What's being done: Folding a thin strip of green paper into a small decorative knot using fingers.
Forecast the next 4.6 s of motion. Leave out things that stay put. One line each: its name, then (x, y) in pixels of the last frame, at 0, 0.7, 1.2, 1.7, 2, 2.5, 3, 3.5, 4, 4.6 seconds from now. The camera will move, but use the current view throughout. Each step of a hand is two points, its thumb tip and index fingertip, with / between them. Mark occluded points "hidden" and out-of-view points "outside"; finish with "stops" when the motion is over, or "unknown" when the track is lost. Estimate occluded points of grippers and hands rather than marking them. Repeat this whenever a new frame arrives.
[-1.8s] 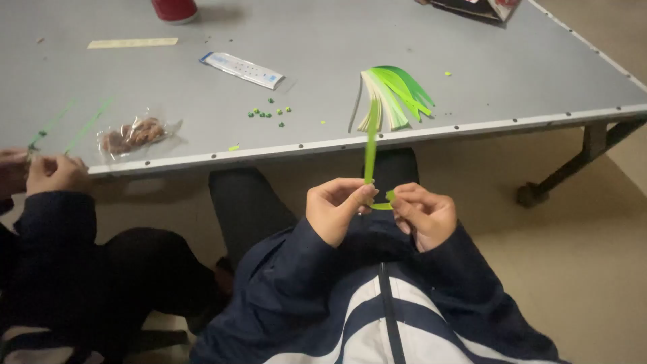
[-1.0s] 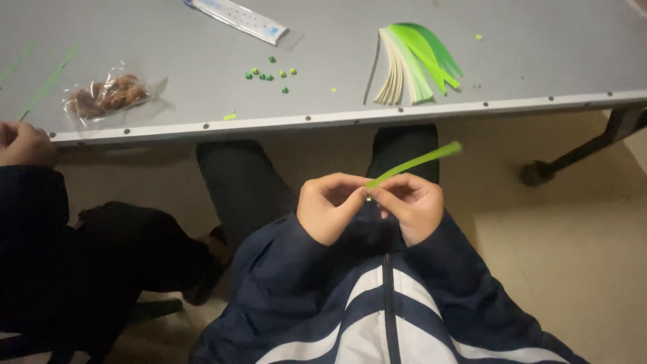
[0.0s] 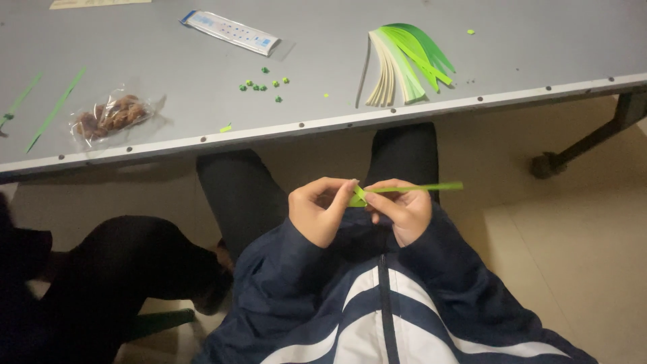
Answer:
lime green paper strip: (394, 189) (400, 183) (403, 188) (399, 193) (398, 193) (394, 183) (394, 180) (397, 186) (393, 180) (400, 174)
left hand: (357, 184)/(356, 184) (366, 203)/(372, 188) (367, 199)/(364, 200) (364, 198)/(360, 205) (366, 198)/(360, 201) (364, 201)/(360, 200) (366, 201)/(362, 200) (366, 202)/(362, 195) (363, 201)/(358, 199) (362, 206)/(359, 206)
right hand: (365, 196)/(368, 189) (372, 197)/(375, 191) (368, 198)/(373, 193) (365, 201)/(368, 195) (366, 202)/(367, 195) (367, 200)/(370, 196) (367, 200)/(370, 195) (366, 201)/(370, 193) (369, 195)/(372, 193) (384, 184)/(385, 185)

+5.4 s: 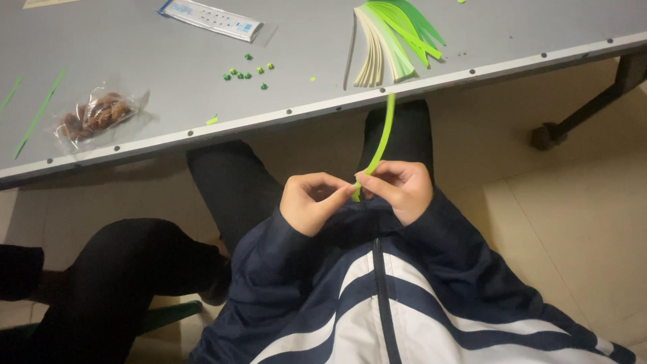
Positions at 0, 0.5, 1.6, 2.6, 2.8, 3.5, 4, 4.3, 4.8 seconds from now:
lime green paper strip: (380, 152) (382, 149) (381, 151) (348, 174) (352, 176) stops

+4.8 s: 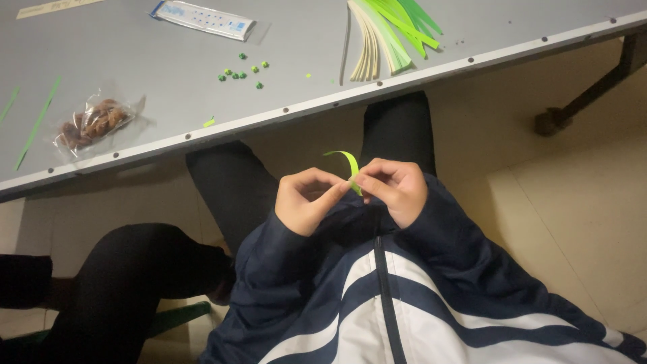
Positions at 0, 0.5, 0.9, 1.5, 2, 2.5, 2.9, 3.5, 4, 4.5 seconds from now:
lime green paper strip: (354, 170) (352, 173) (352, 172) (352, 172) (343, 173) (342, 171) (340, 173) (341, 175) (337, 171) (345, 174)
left hand: (351, 186)/(346, 185) (352, 192)/(349, 193) (354, 193)/(351, 191) (354, 191)/(352, 189) (347, 187)/(344, 183) (353, 181)/(350, 179) (350, 181)/(348, 178) (357, 184)/(352, 181) (352, 183)/(345, 177) (359, 187)/(354, 173)

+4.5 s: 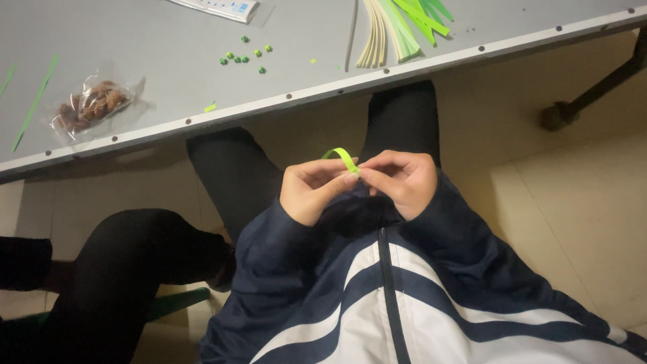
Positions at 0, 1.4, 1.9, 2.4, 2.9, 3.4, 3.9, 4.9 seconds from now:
lime green paper strip: (349, 162) (350, 158) (351, 157) (349, 156) (340, 163) (392, 211) (401, 211) (397, 214)
left hand: (362, 175)/(358, 161) (364, 178)/(361, 166) (364, 176)/(358, 165) (359, 177)/(355, 169) (355, 177)/(348, 175) (345, 172)/(354, 174) (352, 183)/(352, 170) (355, 171)/(355, 167)
right hand: (360, 171)/(361, 170) (364, 175)/(366, 171) (362, 170)/(363, 172) (361, 172)/(360, 174) (385, 160)/(356, 165) (362, 191)/(360, 168) (362, 177)/(365, 174) (362, 184)/(362, 183)

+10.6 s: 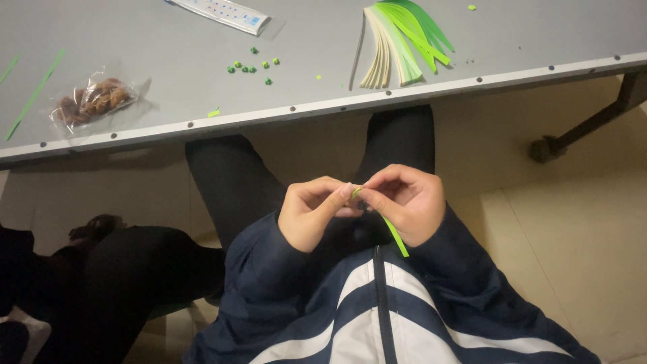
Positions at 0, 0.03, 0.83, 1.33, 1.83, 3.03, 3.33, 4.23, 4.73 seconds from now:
lime green paper strip: (358, 192) (358, 192) (351, 206) (349, 203) (352, 197) (348, 197) (352, 193) stops
left hand: (356, 189)/(361, 189) (355, 189)/(361, 189) (351, 212)/(355, 197) (345, 202)/(351, 193) (351, 197)/(354, 191) (348, 190)/(348, 180) (351, 192)/(359, 191) (350, 195)/(351, 183) (351, 196)/(353, 186)
right hand: (359, 193)/(362, 185) (359, 192)/(363, 185) (354, 207)/(354, 206) (355, 208)/(352, 205) (352, 204)/(355, 201) (355, 197)/(355, 193) (355, 191)/(362, 187) (355, 195)/(357, 196) (350, 198)/(353, 196)

